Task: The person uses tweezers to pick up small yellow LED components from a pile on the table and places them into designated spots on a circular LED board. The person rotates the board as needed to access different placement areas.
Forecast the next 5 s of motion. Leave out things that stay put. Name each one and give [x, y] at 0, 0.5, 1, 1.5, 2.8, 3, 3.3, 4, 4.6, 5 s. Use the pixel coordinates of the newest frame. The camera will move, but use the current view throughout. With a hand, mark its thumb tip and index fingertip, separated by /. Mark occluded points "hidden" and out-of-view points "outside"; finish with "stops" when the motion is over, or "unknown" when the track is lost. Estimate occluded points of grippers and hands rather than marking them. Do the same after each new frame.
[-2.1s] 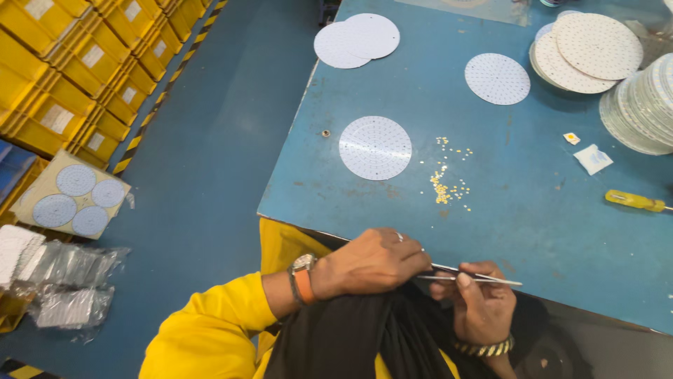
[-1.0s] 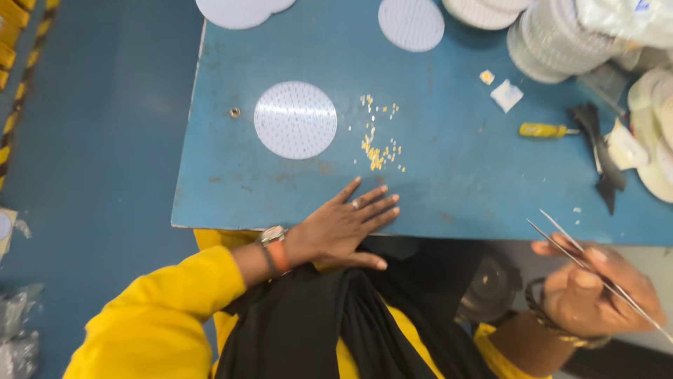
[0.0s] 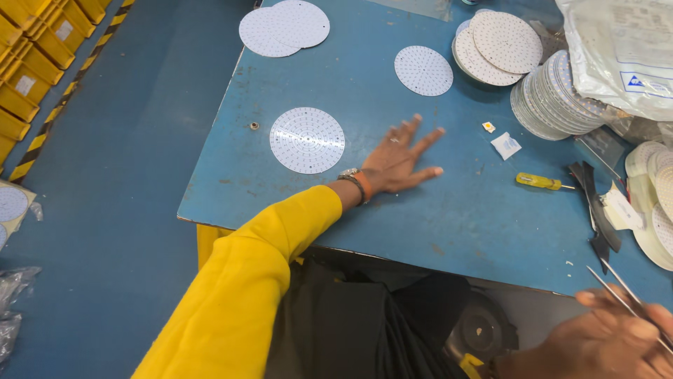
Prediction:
metal tweezers: [636, 307] [616, 301] [562, 279] [513, 196] [409, 246] [483, 174] [449, 131] [425, 126] [429, 180] [409, 179]
pile of small yellow LEDs: [410, 173] [434, 174] [428, 183] [428, 183] [429, 223] [416, 212] [424, 178] [411, 159] [401, 181] [405, 181]
left hand: [443, 173]/[444, 127] [442, 190]/[429, 145] [410, 223]/[417, 186] [227, 163]/[201, 148] [280, 105]/[266, 75] [289, 213]/[297, 174] [370, 296]/[379, 277] [316, 244]/[333, 262] [242, 156]/[240, 150] [253, 123]/[246, 125]
right hand: [642, 329]/[632, 305] [614, 299]/[618, 289] [557, 271]/[563, 262] [508, 185]/[498, 177] [408, 254]/[387, 246] [472, 166]/[456, 157] [442, 115]/[431, 111] [432, 121]/[415, 125] [416, 190]/[409, 177] [399, 176]/[393, 164]

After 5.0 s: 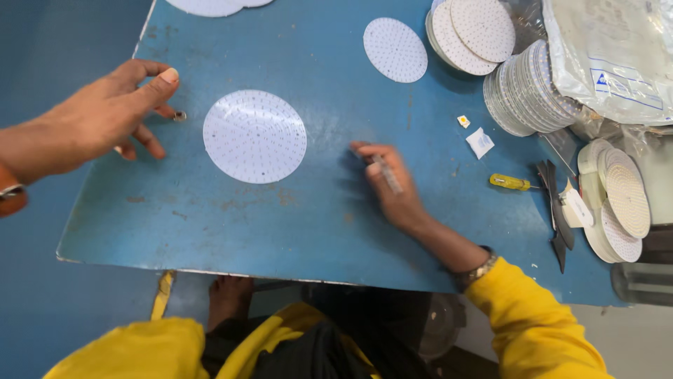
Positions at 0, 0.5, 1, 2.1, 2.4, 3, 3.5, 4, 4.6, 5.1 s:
metal tweezers: [386, 172] [391, 128] [435, 164] [442, 215] [415, 297] [399, 283] [398, 313] [405, 288] [398, 293] [399, 290]
round white LED board: [254, 136] [254, 136] [254, 136] [254, 136] [254, 136] [252, 223] [236, 215] [235, 212] [241, 212] [242, 216]
pile of small yellow LEDs: [384, 175] [384, 172] [353, 220] stops
left hand: [169, 80]/[156, 78] [156, 39]/[175, 58] [245, 106]/[260, 115] [247, 148]/[272, 164] [304, 161]/[299, 161] [260, 164]/[275, 169] [239, 182]/[260, 178] [216, 199]/[244, 185] [224, 208]/[241, 188] [221, 229]/[237, 204]
right hand: [375, 167]/[367, 151] [383, 125]/[364, 130] [439, 162]/[425, 154] [453, 228]/[436, 203] [428, 298]/[402, 282] [411, 284]/[380, 269] [379, 316]/[387, 304] [385, 284]/[389, 279] stops

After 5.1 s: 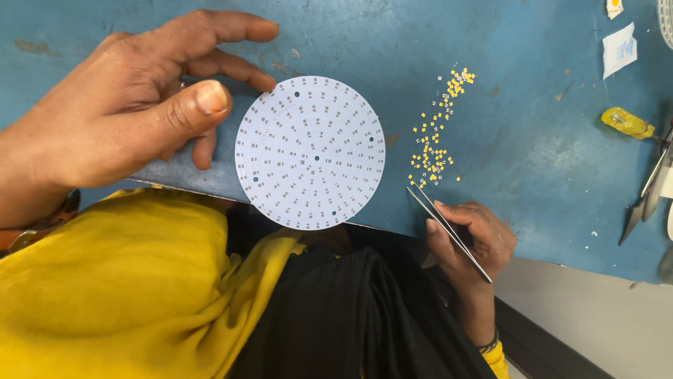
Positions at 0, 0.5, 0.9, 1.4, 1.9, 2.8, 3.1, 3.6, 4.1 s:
metal tweezers: [450, 233] [522, 215] [476, 220] [374, 213] [391, 208] [455, 182] [452, 181] [384, 222] [364, 232]
round white LED board: [310, 153] [323, 168] [307, 174] [269, 200] [306, 181] [333, 173] [330, 174] [297, 180] [292, 178]
left hand: [225, 96]/[258, 31] [246, 118]/[269, 46] [236, 133]/[282, 45] [218, 140]/[280, 44] [236, 137]/[288, 47] [256, 140]/[298, 62] [253, 141]/[296, 62] [234, 132]/[287, 50] [234, 134]/[286, 52]
right hand: [431, 215]/[442, 208] [537, 219]/[519, 224] [469, 210]/[464, 207] [345, 196]/[360, 191] [374, 187]/[388, 178] [435, 163]/[449, 153] [433, 162]/[445, 152] [360, 209]/[374, 198] [351, 213]/[361, 208]

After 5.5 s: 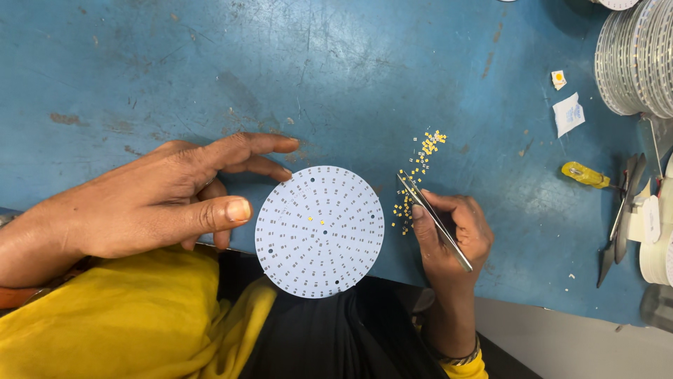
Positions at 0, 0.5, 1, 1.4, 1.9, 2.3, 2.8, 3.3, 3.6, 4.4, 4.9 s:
metal tweezers: [434, 221] [386, 279] [395, 258] [448, 239] [444, 229] [446, 226] [430, 236] [335, 252] [341, 251] [450, 225] [339, 257]
round white LED board: [320, 232] [300, 239] [300, 240] [309, 236] [319, 234] [319, 233] [309, 230] [276, 242] [284, 237] [323, 235] [276, 236]
left hand: [248, 212]/[287, 145] [237, 209]/[280, 134] [243, 211]/[285, 139] [240, 210]/[282, 142] [243, 209]/[283, 143] [243, 210]/[283, 143] [243, 202]/[285, 131] [223, 208]/[269, 136] [227, 202]/[272, 136] [262, 211]/[297, 144] [219, 203]/[268, 137]
right hand: [415, 204]/[426, 195] [367, 267]/[375, 255] [370, 255]/[372, 238] [417, 221]/[426, 214] [428, 210]/[436, 204] [427, 208]/[436, 199] [409, 214]/[416, 209] [311, 237]/[325, 232] [319, 235]/[334, 229] [434, 206]/[443, 201] [319, 236]/[333, 236]

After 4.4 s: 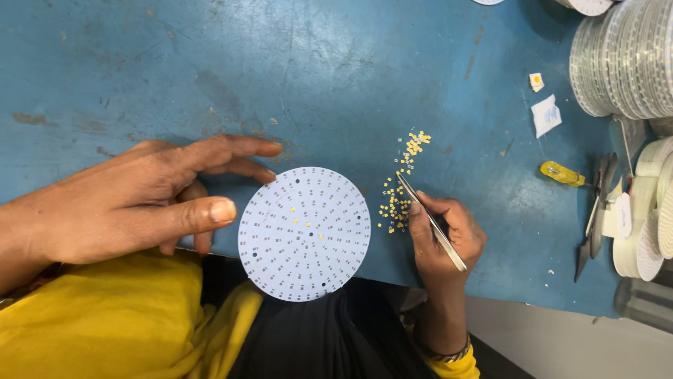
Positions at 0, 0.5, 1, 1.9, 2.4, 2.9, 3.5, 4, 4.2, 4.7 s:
metal tweezers: [431, 221] [322, 256] [351, 254] [414, 222] [373, 281] [357, 294] [410, 269] [371, 269] [314, 267] [307, 243]
round white LED board: [305, 234] [256, 234] [273, 230] [294, 230] [276, 242] [282, 239] [289, 238] [270, 234] [250, 237] [235, 239]
left hand: [241, 211]/[276, 144] [193, 201]/[245, 136] [203, 202]/[251, 134] [223, 202]/[262, 145] [217, 211]/[257, 147] [217, 213]/[256, 147] [213, 216]/[249, 154] [197, 200]/[238, 137] [180, 197]/[226, 134] [176, 198]/[227, 137]
right hand: [415, 203]/[424, 198] [301, 236]/[316, 235] [333, 228]/[348, 224] [397, 208]/[405, 200] [350, 272]/[355, 259] [340, 275]/[350, 269] [388, 251]/[398, 244] [348, 245]/[362, 244] [293, 245]/[306, 246] [279, 236]/[283, 219]

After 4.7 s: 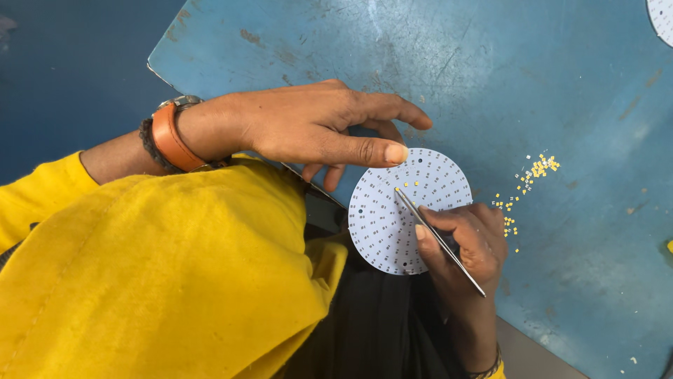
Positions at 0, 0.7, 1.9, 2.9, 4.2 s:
metal tweezers: [441, 242] [539, 267] [434, 243] [551, 265] [496, 293]
round white LED board: [410, 211] [436, 218] [421, 216] [438, 219] [436, 216]
left hand: [399, 158]/[423, 123] [400, 169]/[428, 132] [404, 164]/[427, 132] [400, 169]/[427, 136] [419, 166]/[439, 134]
right hand: [415, 226]/[425, 212] [523, 242]/[535, 237] [414, 226]/[429, 217] [543, 244]/[550, 239] [470, 276]/[482, 269]

